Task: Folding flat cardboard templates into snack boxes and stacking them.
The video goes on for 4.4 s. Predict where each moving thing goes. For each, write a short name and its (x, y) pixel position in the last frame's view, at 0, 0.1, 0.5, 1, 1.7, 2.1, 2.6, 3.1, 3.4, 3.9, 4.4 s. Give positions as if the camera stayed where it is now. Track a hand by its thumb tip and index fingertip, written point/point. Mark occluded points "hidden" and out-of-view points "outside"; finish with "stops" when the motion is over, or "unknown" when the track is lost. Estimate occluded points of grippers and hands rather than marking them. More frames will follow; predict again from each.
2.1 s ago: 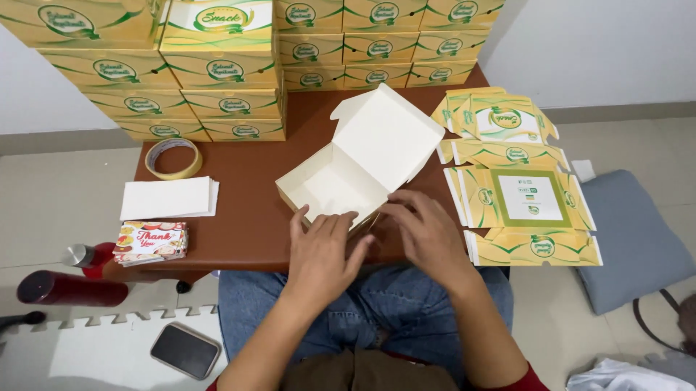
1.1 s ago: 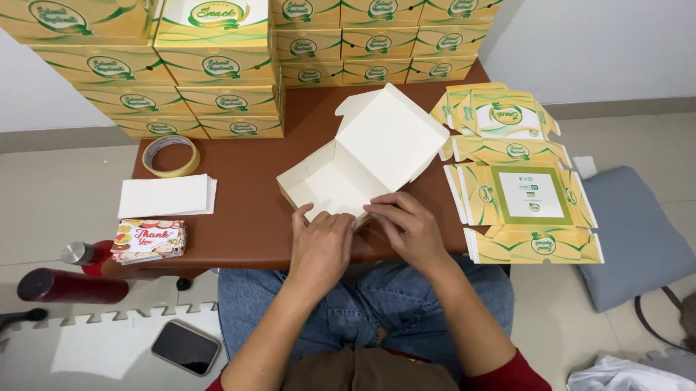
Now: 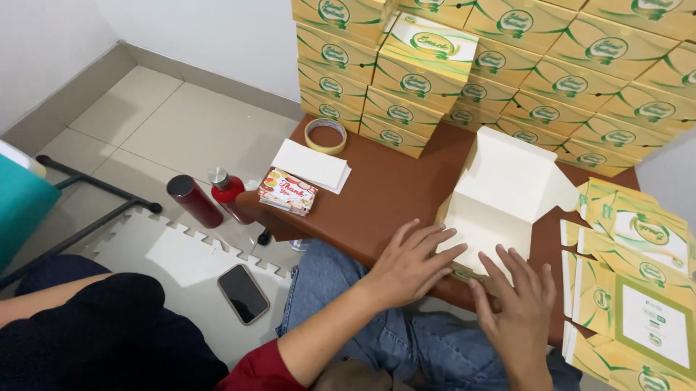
yellow snack box: (495, 217) (494, 215) (489, 212) (489, 212) (489, 212) (489, 212) (489, 212) (493, 211) (500, 215) (485, 232) (486, 234)
white paper napkin: (309, 165) (309, 165) (309, 165) (306, 164) (322, 176) (511, 220) (502, 225) (563, 200) (563, 200) (563, 200) hidden
left hand: (448, 269)/(462, 243) (428, 254)/(437, 227) (289, 173)/(298, 159) (294, 171)/(304, 163) (317, 180)/(317, 150) (420, 221)/(424, 193) (439, 225)/(449, 230) (482, 169)/(479, 147) (443, 194)/(450, 159) (429, 233)/(447, 191) (427, 240)/(451, 192)
right hand: (472, 286)/(482, 256) (460, 274)/(469, 252) (334, 189)/(321, 179) (333, 185)/(328, 182) (350, 170)/(344, 168) (520, 242)/(516, 232) (498, 237)/(492, 237) (553, 187)/(574, 178) (561, 239)/(584, 213) (537, 274)/(545, 226) (535, 282)/(541, 233)

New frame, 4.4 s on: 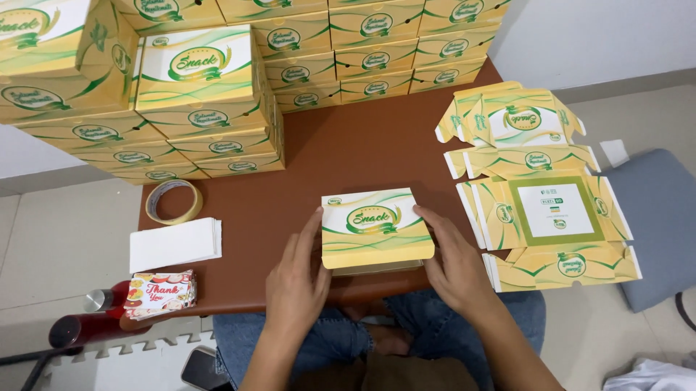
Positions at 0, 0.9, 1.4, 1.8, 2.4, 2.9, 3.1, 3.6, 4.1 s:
left hand: (321, 269)/(316, 213) (315, 267)/(324, 215) (317, 262)/(326, 212) (314, 261)/(325, 209) (318, 271)/(333, 225) (338, 294)/(337, 255) (338, 276)/(338, 258) (338, 272)/(337, 267) (342, 270)/(337, 261)
right hand: (434, 259)/(418, 210) (433, 252)/(420, 204) (432, 239)/(423, 201) (433, 226)/(421, 191) (436, 256)/(418, 234) (434, 276)/(424, 252) (430, 271)/(425, 254) (429, 270)/(428, 262) (429, 267)/(430, 258)

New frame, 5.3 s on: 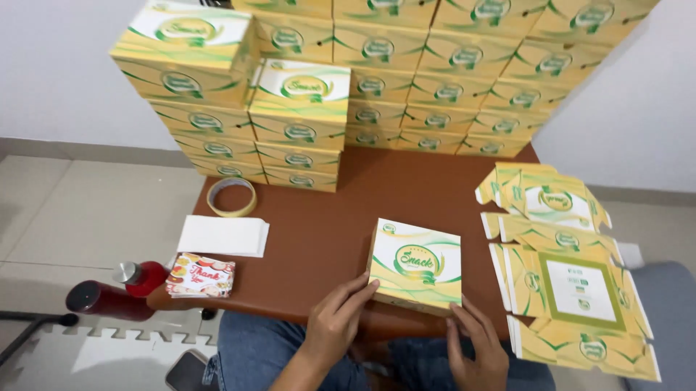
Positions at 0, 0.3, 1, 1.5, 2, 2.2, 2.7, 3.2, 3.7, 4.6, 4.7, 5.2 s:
yellow snack box: (415, 266) (384, 181) (290, 83) (272, 77) stops
flat cardboard box template: (576, 277) (576, 277) (576, 277) (576, 277) (576, 277) (576, 277) (576, 277) (576, 277) (573, 270) (604, 252) (671, 271) (466, 259)
left hand: (362, 301)/(374, 282) (319, 231)/(328, 206) (291, 162)/(268, 104) (297, 173)/(277, 114) (396, 310)/(396, 271) (406, 311)/(411, 273) (518, 354)/(529, 311) (537, 356)/(537, 316) (556, 351)/(538, 314) (523, 350)/(537, 331) (520, 349)/(535, 327) (441, 365)/(449, 325)
right hand: (449, 327)/(454, 307) (423, 257)/(433, 227) (328, 161)/(326, 111) (333, 177)/(332, 126) (409, 308)/(417, 272) (425, 311)/(432, 277) (553, 360)/(556, 328) (559, 359)/(553, 322) (568, 358)/(554, 320) outside outside (574, 334)/(571, 323)

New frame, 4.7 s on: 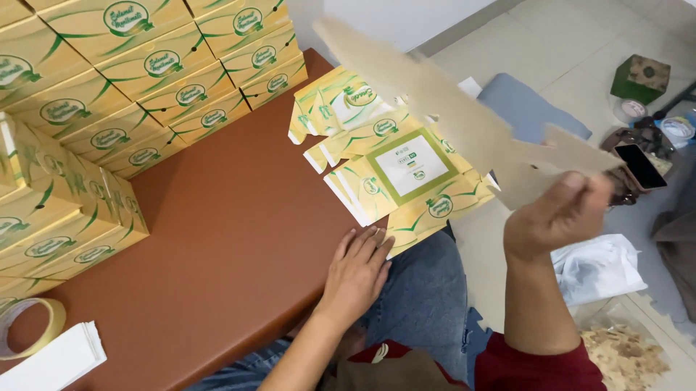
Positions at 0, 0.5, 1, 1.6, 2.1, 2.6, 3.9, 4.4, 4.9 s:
flat cardboard box template: (462, 119) (317, 211) (253, 243) (254, 233) (253, 240) (250, 249) (257, 258) (259, 266) (262, 273)
left hand: (388, 264)/(390, 237) (335, 324)/(306, 295) (240, 359)/(244, 354) (224, 315)/(204, 308) (222, 327)/(214, 306) (208, 339)/(209, 318) (210, 350)/(219, 324) unknown
right hand: (581, 176)/(565, 182) (412, 226)/(410, 217) (355, 332)/(360, 313) (290, 316)/(290, 267) (320, 312)/(301, 270) (340, 323)/(306, 278) (337, 326)/(316, 287) unknown

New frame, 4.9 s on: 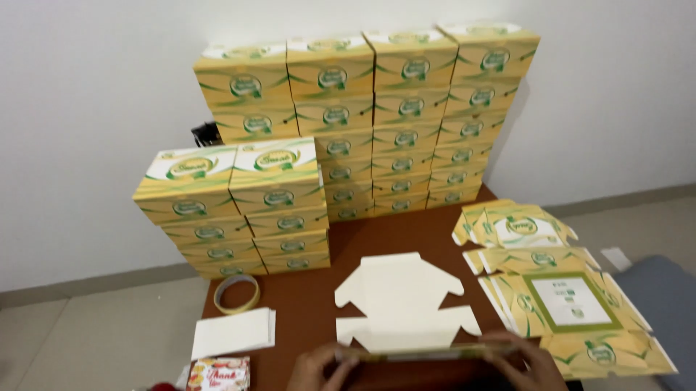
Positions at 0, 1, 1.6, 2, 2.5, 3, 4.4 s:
flat cardboard box template: (405, 315) (413, 292) (402, 291) (400, 307) (394, 305) (394, 304) (379, 332)
left hand: (352, 358)/(353, 354) (353, 311)/(338, 290) (360, 319)/(349, 293) (351, 319)/(358, 298) (388, 304)/(364, 276) (393, 302)/(369, 275) (362, 371)/(377, 352)
right hand: (486, 354)/(483, 337) (362, 303)/(357, 273) (452, 290)/(437, 261) (448, 322)/(451, 305) (422, 350)/(442, 314) (418, 286)/(421, 262) (430, 326)/(409, 295)

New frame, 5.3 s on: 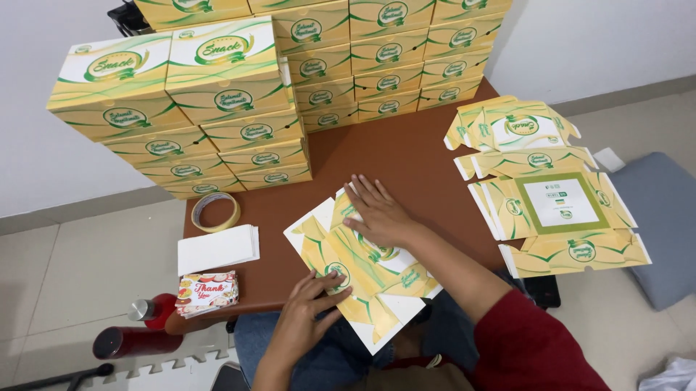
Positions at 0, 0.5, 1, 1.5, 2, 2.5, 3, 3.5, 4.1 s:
flat cardboard box template: (362, 266) (365, 256) (390, 211) (389, 190) (395, 201) (390, 201) (395, 199) (396, 198) (389, 198)
left hand: (343, 315)/(351, 291) (370, 313)/(372, 287) (424, 256)/(422, 228) (361, 254)/(366, 233) (368, 284)/(378, 261) (383, 288)/(380, 260) (379, 291)/(378, 261) (375, 287)/(344, 249) (394, 267)/(393, 264)
right hand: (348, 222)/(350, 187) (425, 252)/(418, 238) (427, 158)/(424, 122) (447, 236)/(438, 227) (478, 264)/(467, 248) (458, 284)/(473, 254) (441, 264)/(431, 239) (439, 258)/(433, 239) (439, 256)/(455, 240)

